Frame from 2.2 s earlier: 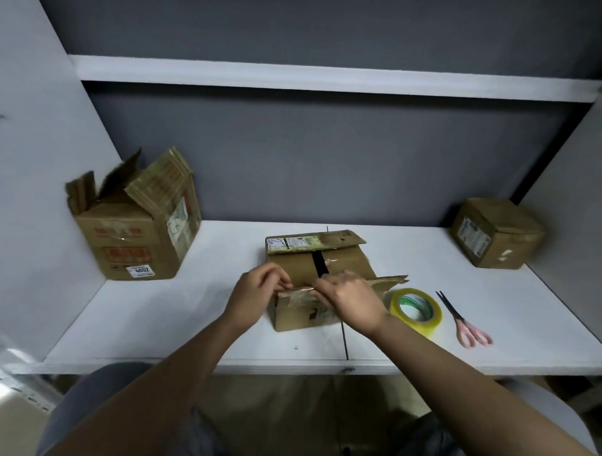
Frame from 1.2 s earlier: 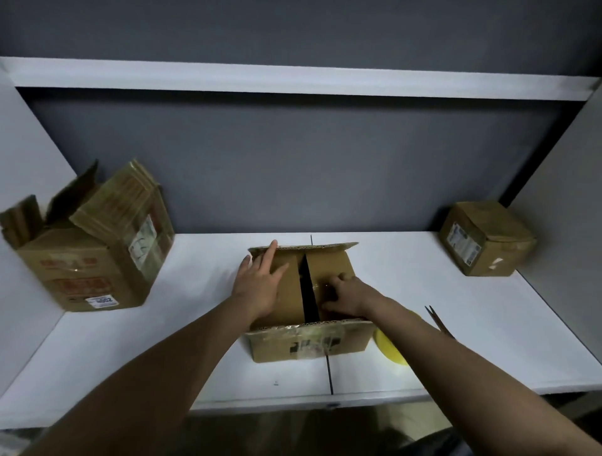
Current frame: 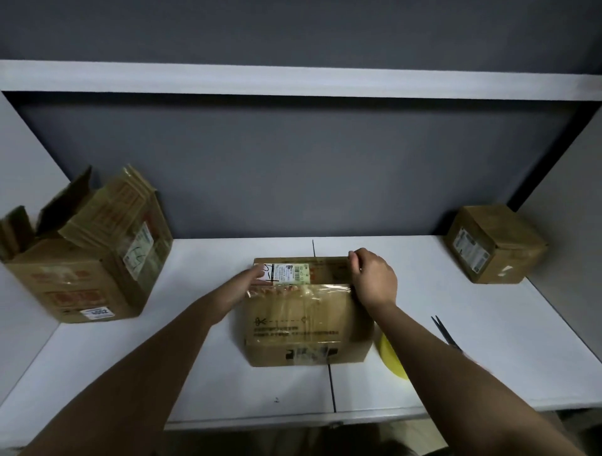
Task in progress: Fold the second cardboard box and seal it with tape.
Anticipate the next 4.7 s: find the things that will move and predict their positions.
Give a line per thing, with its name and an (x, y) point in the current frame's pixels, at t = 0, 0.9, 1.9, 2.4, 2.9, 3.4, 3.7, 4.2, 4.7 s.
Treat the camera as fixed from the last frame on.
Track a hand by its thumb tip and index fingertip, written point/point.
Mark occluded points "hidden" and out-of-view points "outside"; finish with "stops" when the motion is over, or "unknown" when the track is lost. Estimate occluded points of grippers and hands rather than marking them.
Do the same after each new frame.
cardboard box with white and green label: (309, 310) (300, 329) (300, 339) stops
yellowish roll of packing tape: (394, 355) (394, 355) (394, 355) (394, 355) (412, 346) (448, 330) (427, 320) (370, 318) (335, 335)
left hand: (264, 264)/(271, 275) (257, 314)/(266, 301) (257, 320)/(260, 311) (361, 279)/(368, 276) (405, 363)/(408, 354) (435, 354)/(432, 340) (414, 356)/(413, 339) (376, 354)/(375, 336) (344, 339)/(341, 326)
right hand: (354, 253)/(354, 259) (353, 302)/(336, 294) (347, 307)/(342, 308) (426, 295)/(416, 295) (474, 341)/(462, 337) (460, 338)/(469, 295) (440, 322)/(446, 288) (399, 287)/(398, 293) (368, 287)/(357, 298)

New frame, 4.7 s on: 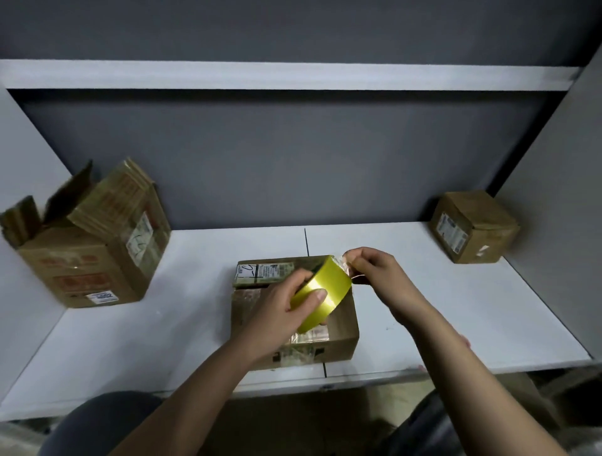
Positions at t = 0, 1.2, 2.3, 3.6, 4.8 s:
yellowish roll of packing tape: (320, 293) (286, 289) (244, 282) (252, 284) (255, 283)
left hand: (326, 292)/(324, 285) (290, 264)/(293, 268) (266, 259)/(247, 273) (280, 265)/(264, 266) (282, 265)/(264, 267)
right hand: (350, 256)/(340, 265) (348, 225)/(354, 235) (333, 262)/(334, 267) (353, 279)/(353, 287) (340, 280)/(332, 297)

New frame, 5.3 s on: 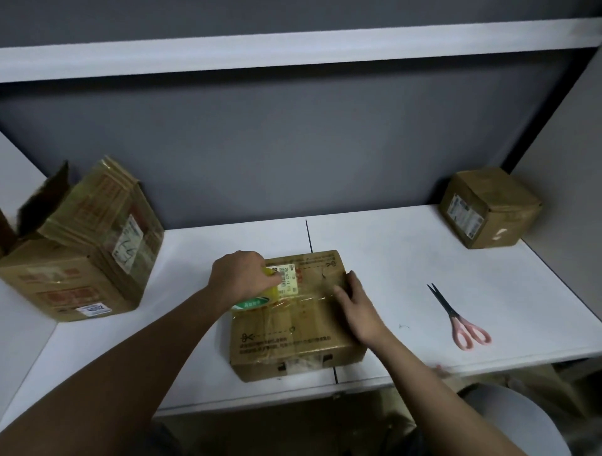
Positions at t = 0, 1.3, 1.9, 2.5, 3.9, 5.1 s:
cardboard box with white and green label: (295, 315) (295, 316) (294, 317) (289, 316) (292, 295) (284, 289)
yellowish roll of packing tape: (253, 291) (253, 291) (261, 290) (196, 320) (193, 352) (230, 324)
left hand: (282, 269)/(262, 271) (288, 274)/(267, 278) (277, 298)/(277, 258) (227, 314)/(239, 291) (215, 348)/(219, 319) (244, 322)/(243, 292)
right hand: (334, 287)/(344, 269) (281, 328)/(313, 276) (273, 324)/(300, 278) (269, 336)/(288, 280) (252, 330)/(254, 282) (252, 278)/(266, 247)

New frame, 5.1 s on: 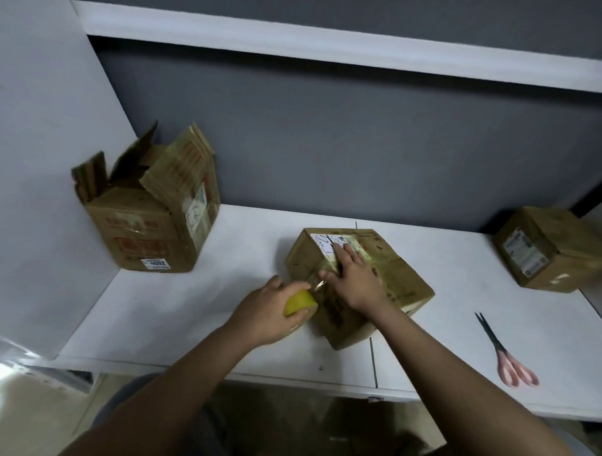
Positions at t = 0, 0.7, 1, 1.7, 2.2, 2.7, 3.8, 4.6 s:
cardboard box with white and green label: (357, 284) (390, 286) (397, 297) (400, 281) (397, 284) (399, 281) (340, 344) (342, 335)
yellowish roll of packing tape: (295, 306) (368, 235) (398, 225) (328, 263) (349, 280) (352, 281) (372, 290) (300, 317)
left hand: (311, 307)/(310, 278) (389, 221)/(375, 190) (411, 214)/(396, 183) (349, 253)/(348, 235) (366, 266)/(361, 253) (364, 273)/(360, 250) (376, 289)/(382, 264) (329, 314)/(340, 287)
right hand: (320, 267)/(334, 240) (399, 232)/(400, 209) (386, 261)/(405, 219) (398, 267)/(399, 225) (388, 238)/(404, 228) (375, 236)/(396, 212) (384, 324)/(389, 286) (366, 331)/(379, 288)

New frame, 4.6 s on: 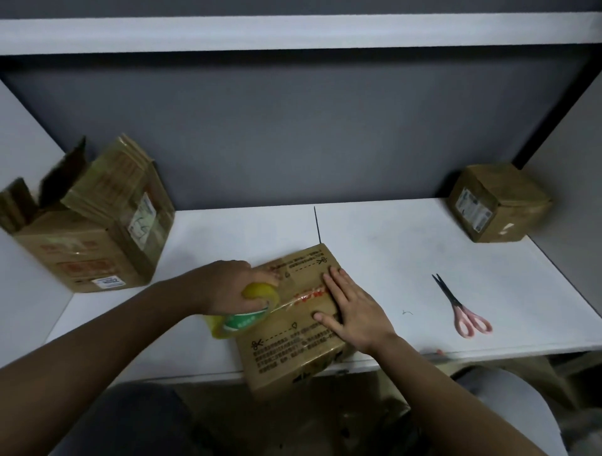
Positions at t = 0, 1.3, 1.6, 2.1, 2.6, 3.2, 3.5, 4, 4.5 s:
cardboard box with white and green label: (293, 320) (293, 314) (289, 317) (285, 317) (319, 280) (321, 277) (321, 277) (322, 279) (311, 277)
yellowish roll of packing tape: (243, 310) (241, 305) (227, 323) (184, 366) (274, 337) (275, 340) (272, 340) (269, 348) (251, 309)
left hand: (269, 302)/(281, 274) (266, 295)/(252, 266) (236, 327)/(233, 286) (205, 352)/(211, 325) (287, 332)/(279, 309) (286, 352)/(275, 320) (286, 342)/(279, 318) (284, 345)/(274, 318) (262, 309)/(247, 275)
right hand: (315, 311)/(326, 268) (253, 344)/(265, 286) (251, 343)/(267, 286) (254, 344)/(261, 290) (284, 290)/(301, 258) (284, 298)/(291, 269) (286, 297)/(292, 269) (283, 297)/(293, 262) (280, 255)/(293, 234)

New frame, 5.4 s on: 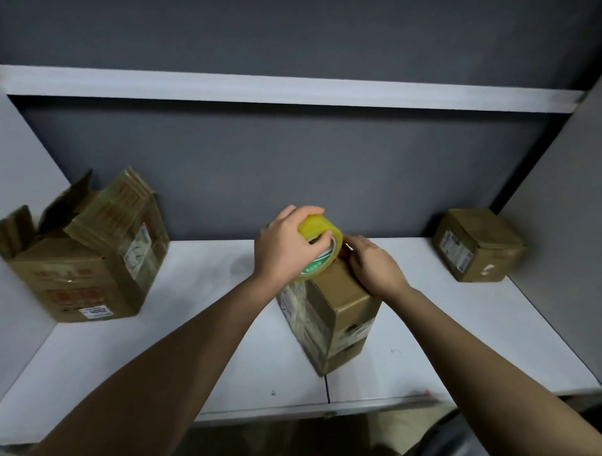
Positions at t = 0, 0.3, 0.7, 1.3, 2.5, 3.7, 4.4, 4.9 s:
cardboard box with white and green label: (329, 310) (327, 313) (325, 310) (326, 297) (320, 301) (308, 318) stops
yellowish roll of packing tape: (314, 246) (314, 247) (313, 246) (259, 301) (279, 295) stops
left hand: (328, 231)/(322, 210) (328, 230)/(321, 208) (314, 235)/(312, 215) (276, 288)/(280, 268) (283, 293)/(287, 262) (279, 290)/(277, 251) (279, 290)/(278, 250) (283, 291)/(283, 251)
right hand: (349, 252)/(337, 232) (322, 275)/(325, 238) (314, 285)/(323, 238) (320, 283)/(320, 247) (309, 254)/(327, 230) (319, 263)/(329, 253) stops

